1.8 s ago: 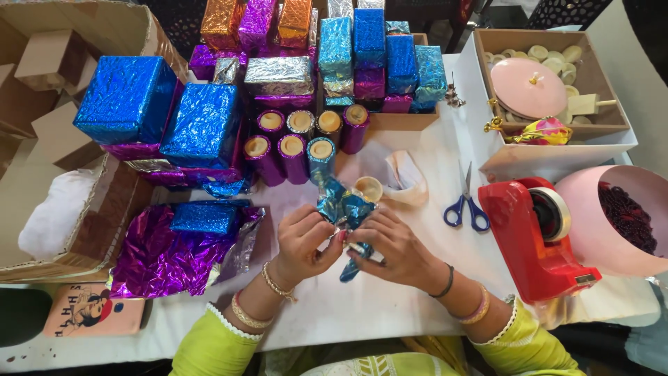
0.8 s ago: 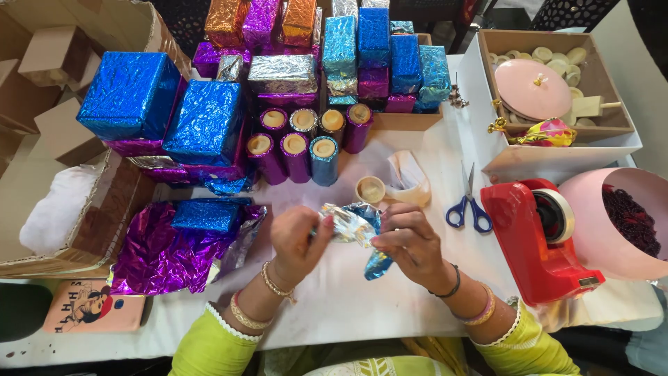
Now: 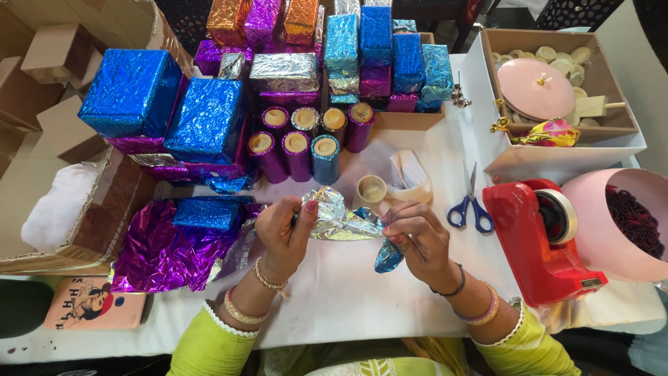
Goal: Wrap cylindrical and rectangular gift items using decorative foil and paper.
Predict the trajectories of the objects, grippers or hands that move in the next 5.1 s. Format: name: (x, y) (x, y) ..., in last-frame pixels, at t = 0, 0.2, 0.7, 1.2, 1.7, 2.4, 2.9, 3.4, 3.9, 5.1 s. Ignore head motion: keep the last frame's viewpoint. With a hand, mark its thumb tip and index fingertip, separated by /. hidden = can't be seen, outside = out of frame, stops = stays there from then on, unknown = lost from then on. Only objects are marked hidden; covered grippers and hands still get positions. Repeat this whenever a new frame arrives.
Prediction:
light blue and silver foil sheet: (350, 222) (350, 222) (358, 223) (353, 226) (353, 224) (327, 215) (349, 203) (363, 197) (362, 201) (358, 241)
left hand: (313, 202)/(305, 211) (312, 201)/(305, 210) (314, 201)/(312, 204) (323, 203)/(321, 201) (313, 193)/(312, 192) (275, 180)/(281, 187) (279, 181)/(284, 186) (287, 183)/(293, 184) (297, 177)/(298, 175) (332, 195)/(335, 202)
right hand: (388, 232)/(390, 229) (391, 228)/(392, 226) (414, 211)/(416, 204) (372, 229)/(382, 215) (377, 226)/(382, 216) (383, 262)/(372, 208) (420, 191)/(420, 187) (441, 172)/(432, 174) (432, 176)/(418, 180) (383, 217)/(383, 215)

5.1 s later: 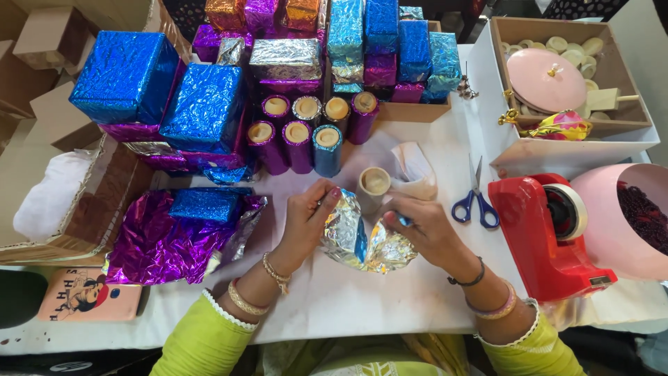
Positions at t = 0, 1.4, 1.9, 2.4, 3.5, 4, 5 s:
light blue and silver foil sheet: (363, 239) (302, 252) (337, 252) (407, 212) (358, 217) (370, 215) (372, 224)
left hand: (337, 192)/(340, 199) (360, 222)/(359, 197) (338, 198)/(331, 183) (334, 213)/(320, 188) (363, 180)/(354, 173) (341, 172)/(326, 174) (328, 175)/(315, 181)
right hand: (388, 215)/(389, 213) (333, 288)/(326, 276) (393, 233)/(383, 234) (431, 183)/(424, 169) (384, 215)/(387, 188) (399, 192)/(396, 183) (396, 203)/(391, 194)

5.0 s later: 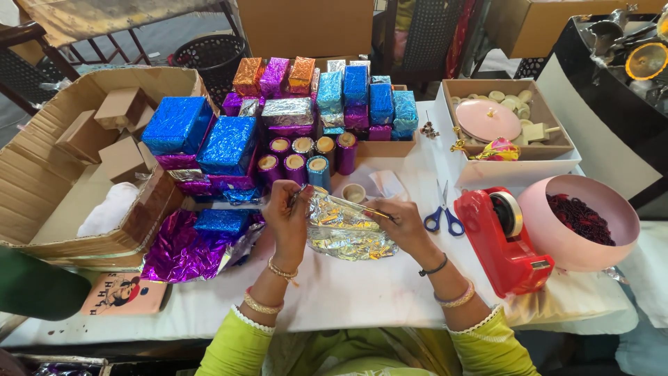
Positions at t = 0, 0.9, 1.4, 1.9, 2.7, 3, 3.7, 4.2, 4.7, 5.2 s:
light blue and silver foil sheet: (348, 229) (350, 247) (340, 237) (331, 242) (330, 222) (330, 267) (353, 262) (308, 279) stops
left hand: (310, 187)/(300, 192) (335, 215)/(326, 196) (332, 220)/(325, 208) (338, 220)/(332, 209) (308, 208)/(305, 204) (337, 242)/(341, 239) (350, 282)/(352, 256) (337, 257)/(331, 241) (309, 280)/(306, 274) (330, 282)/(322, 266)
right hand: (367, 213)/(363, 206) (385, 217)/(386, 205) (388, 208)/(384, 198) (347, 229)/(345, 223) (402, 220)/(404, 215) (389, 222)/(389, 218) (379, 202)/(378, 197) (346, 250)/(341, 245) (347, 267)/(346, 255) (349, 275)/(340, 270)

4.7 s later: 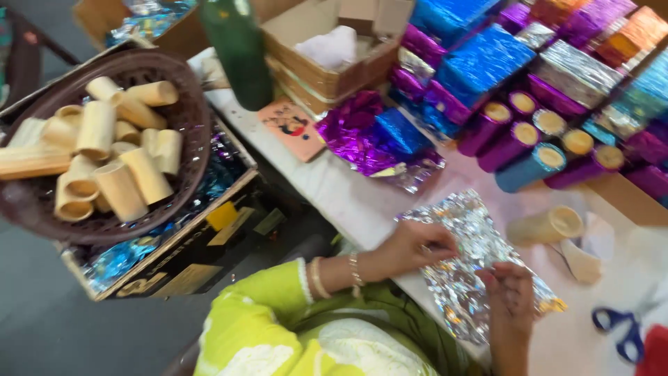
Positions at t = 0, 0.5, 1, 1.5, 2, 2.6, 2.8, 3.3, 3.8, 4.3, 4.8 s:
light blue and silver foil sheet: (470, 263) (470, 263) (470, 263) (470, 263) (470, 263) (506, 272) (529, 290) (533, 294) (510, 271) (497, 271) (508, 273)
bare wooden cylinder: (545, 227) (545, 227) (545, 227) (545, 227) (545, 227) (545, 227) (545, 227) (545, 227) (548, 236) (608, 284) (540, 278)
left hand: (451, 257)/(452, 250) (469, 278)/(475, 259) (436, 245)/(441, 237) (236, 140)/(229, 131) (236, 136)/(234, 133) (395, 178)/(408, 170) (468, 276)/(488, 263) (468, 304)/(499, 261) (468, 305)/(508, 313) (521, 288)/(558, 263) (538, 234)/(543, 230)
right hand: (487, 277)/(497, 267) (483, 285)/(477, 272) (477, 277)/(474, 256) (465, 275)/(469, 254) (463, 275)/(467, 255) (469, 294)/(479, 277) (481, 313)/(491, 292) (561, 304)/(588, 285) (534, 246)/(566, 227) (641, 299)/(644, 267) (526, 289)/(566, 271)

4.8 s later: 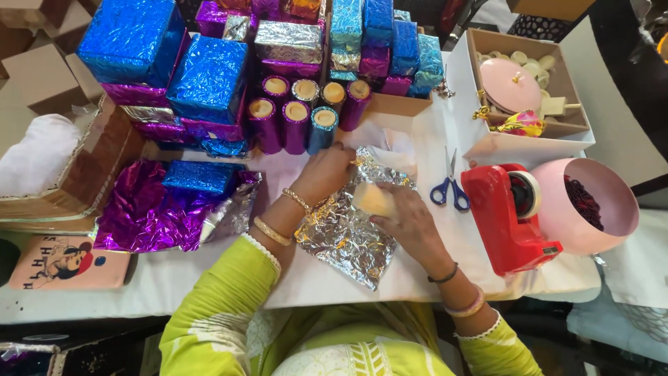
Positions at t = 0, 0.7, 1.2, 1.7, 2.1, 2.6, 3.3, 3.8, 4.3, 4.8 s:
light blue and silver foil sheet: (353, 221) (355, 220) (367, 221) (362, 217) (364, 214) (363, 226) (367, 225) (370, 216) (367, 219) (373, 225)
bare wooden cylinder: (376, 201) (371, 208) (375, 210) (366, 200) (364, 205) (364, 210) hidden hidden hidden hidden
left hand: (353, 168)/(354, 161) (342, 164)/(352, 150) (339, 173)/(341, 161) (333, 204)/(345, 168) (342, 182)/(345, 159) (332, 197)/(351, 182) (358, 219)/(362, 204) (337, 210)/(350, 203) (341, 216)/(326, 210) (360, 220)/(364, 201)
right hand: (374, 219)/(383, 185) (400, 194)/(394, 173) (381, 211)/(381, 182) (373, 218)/(378, 185) (371, 217)/(374, 189) (374, 215)/(398, 164) (389, 214)/(384, 203) (394, 214)/(395, 206) (393, 214)/(402, 211) (400, 215)/(403, 210)

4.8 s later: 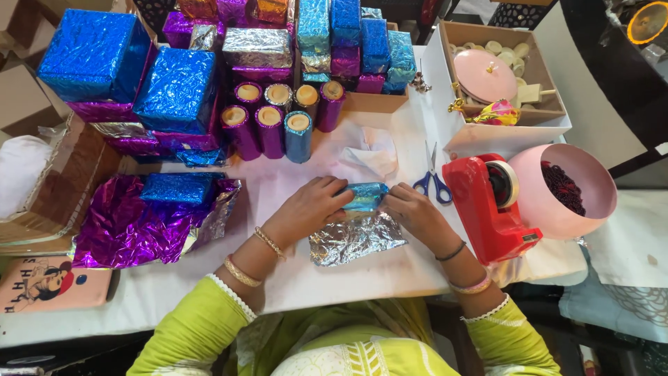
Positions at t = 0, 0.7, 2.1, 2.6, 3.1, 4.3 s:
light blue and silver foil sheet: (357, 222) (356, 223) (347, 224) (352, 224) (351, 223) (349, 207)
left hand: (345, 219)/(347, 199) (339, 219)/(345, 199) (291, 193)/(305, 178) (333, 215)/(343, 195) (334, 217)/(344, 197) (334, 228)/(345, 206)
right hand: (384, 211)/(387, 206) (387, 190)/(392, 177) (353, 211)/(349, 188) (360, 212)/(350, 188) (365, 251)/(360, 224) (373, 205)/(372, 193)

